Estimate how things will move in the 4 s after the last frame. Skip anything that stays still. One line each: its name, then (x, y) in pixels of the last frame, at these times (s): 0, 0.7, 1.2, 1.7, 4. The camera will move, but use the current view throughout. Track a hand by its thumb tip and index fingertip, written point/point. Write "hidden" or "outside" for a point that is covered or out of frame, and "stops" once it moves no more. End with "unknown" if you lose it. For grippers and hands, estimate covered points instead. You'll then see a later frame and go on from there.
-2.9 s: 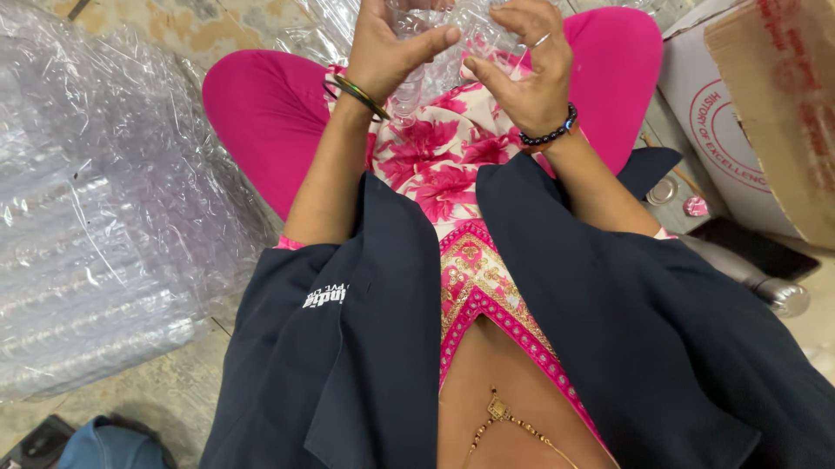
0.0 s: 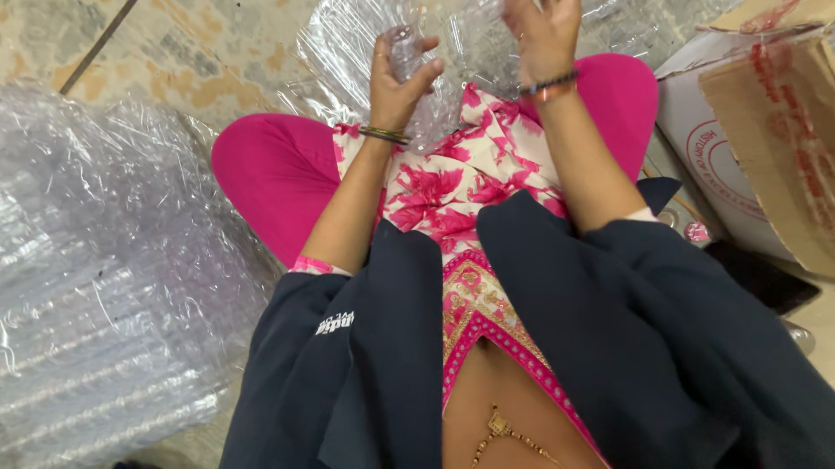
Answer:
clear plastic tube: (410, 63) (430, 92) (454, 133) (424, 130) (390, 143)
left hand: (437, 64)/(407, 30) (472, 104)/(444, 60) (443, 171)/(431, 113) (446, 138)/(421, 96) (419, 155)/(401, 106)

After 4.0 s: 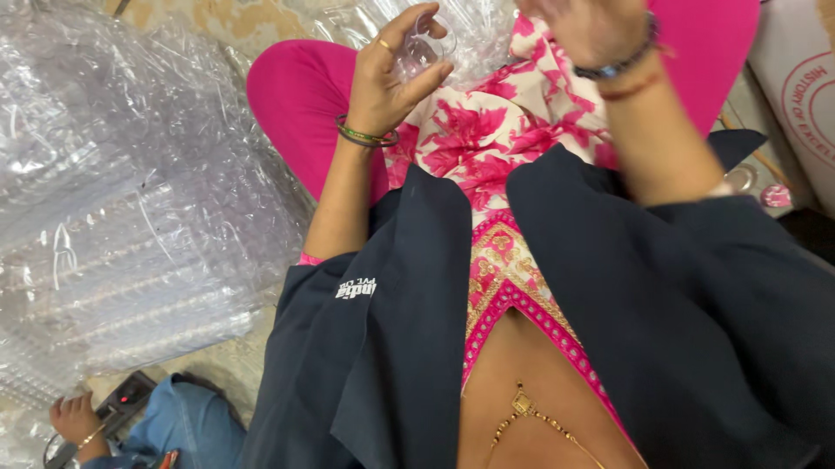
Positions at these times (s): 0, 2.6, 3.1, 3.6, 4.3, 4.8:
clear plastic tube: (420, 52) hidden (437, 37) outside outside outside
left hand: (452, 67)/(434, 5) (449, 62)/outside (415, 105)/(378, 49) outside (521, 78)/(491, 15) outside

